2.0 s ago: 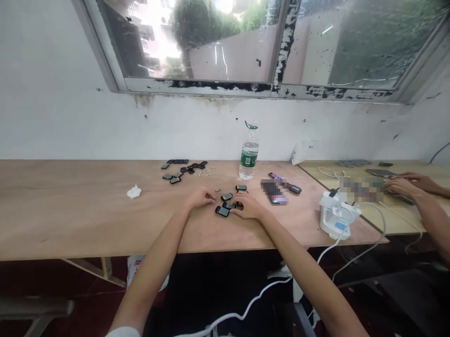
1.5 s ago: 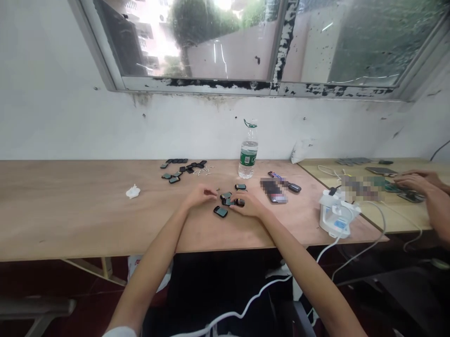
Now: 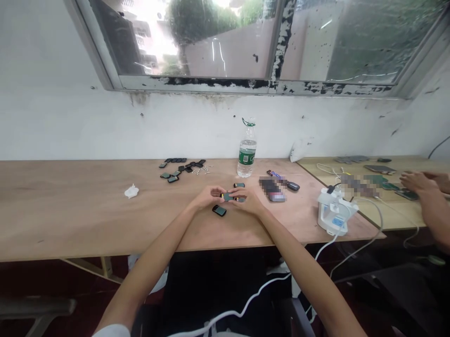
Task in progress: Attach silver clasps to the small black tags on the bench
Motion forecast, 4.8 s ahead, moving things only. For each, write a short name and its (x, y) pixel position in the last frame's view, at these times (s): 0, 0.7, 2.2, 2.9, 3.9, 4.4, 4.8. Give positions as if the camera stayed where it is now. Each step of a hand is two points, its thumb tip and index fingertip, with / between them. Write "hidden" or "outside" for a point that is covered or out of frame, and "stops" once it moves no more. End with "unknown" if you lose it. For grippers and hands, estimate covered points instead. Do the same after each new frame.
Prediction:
small black tag: (219, 211) (219, 211) (226, 197) (230, 187) (230, 190) stops
left hand: (225, 202)/(225, 195) (214, 193)/(219, 192) (218, 193)/(214, 191) (225, 191)/(222, 189) stops

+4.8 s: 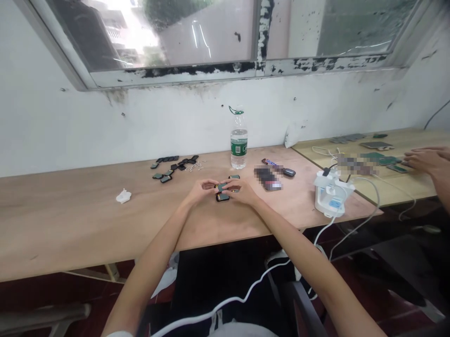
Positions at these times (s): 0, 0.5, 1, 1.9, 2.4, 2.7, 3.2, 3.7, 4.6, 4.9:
small black tag: (221, 186) (214, 206) (212, 199) stops
small black tag: hidden (235, 183) (235, 183) (235, 183) (234, 185) (228, 185) (225, 189) stops
small black tag: hidden hidden (235, 193) (212, 191) (212, 191) hidden hidden hidden hidden hidden
left hand: (219, 189)/(218, 185) (216, 186)/(215, 187) (216, 209)/(217, 193) (219, 197)/(220, 188) (218, 193)/(220, 188) (220, 191)/(221, 188) (222, 193)/(222, 190) (220, 196)/(222, 192) (220, 194)/(225, 191) (223, 195)/(226, 192)
right hand: (222, 192)/(221, 189) (218, 211)/(218, 208) (234, 193)/(234, 190) (236, 187)/(235, 187) (234, 189)/(232, 186) (229, 187)/(228, 186) (227, 195)/(227, 189) stops

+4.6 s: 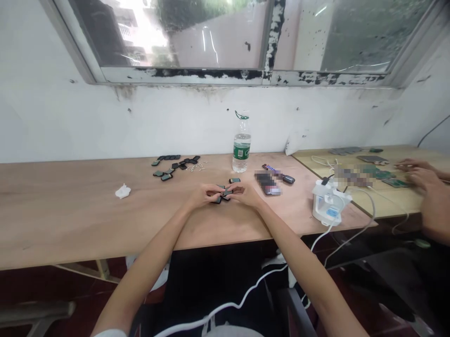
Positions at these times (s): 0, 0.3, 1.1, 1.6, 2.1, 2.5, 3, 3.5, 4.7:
left hand: (221, 195)/(225, 193) (224, 196)/(227, 194) (207, 186)/(208, 187) (211, 175)/(211, 179) (219, 178)/(226, 177) stops
right hand: (227, 198)/(227, 192) (227, 198)/(228, 192) (232, 190)/(235, 190) (236, 184)/(234, 181) (231, 181)/(229, 180) stops

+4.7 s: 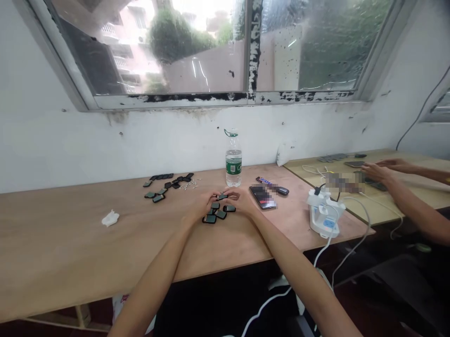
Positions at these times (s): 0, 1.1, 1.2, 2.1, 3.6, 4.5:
small black tag: (222, 197) (221, 196) (221, 196) (222, 196) (215, 202) (217, 198)
left hand: (216, 197)/(222, 195) (216, 196)/(221, 197) (216, 196)/(221, 197) (219, 197)/(221, 198) (207, 206)/(208, 201) (209, 202)/(212, 201)
right hand: (224, 199)/(223, 195) (224, 200)/(223, 196) (224, 200)/(223, 196) (223, 199)/(223, 196) (218, 204)/(215, 204) (221, 202)/(217, 201)

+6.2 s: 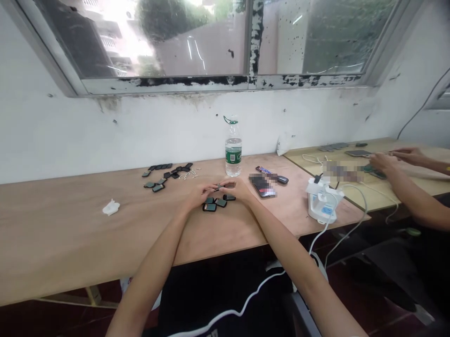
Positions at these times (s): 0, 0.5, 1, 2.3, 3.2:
small black tag: (217, 188) (216, 191) (225, 191) (228, 187) (228, 187)
left hand: (214, 189)/(218, 189) (213, 187)/(213, 188) (201, 190)/(202, 191) (204, 193)/(205, 191) (205, 189)/(206, 188)
right hand: (219, 189)/(218, 186) (218, 193)/(217, 190) (218, 195)/(217, 195) (263, 177)/(256, 171) (254, 186)/(264, 183)

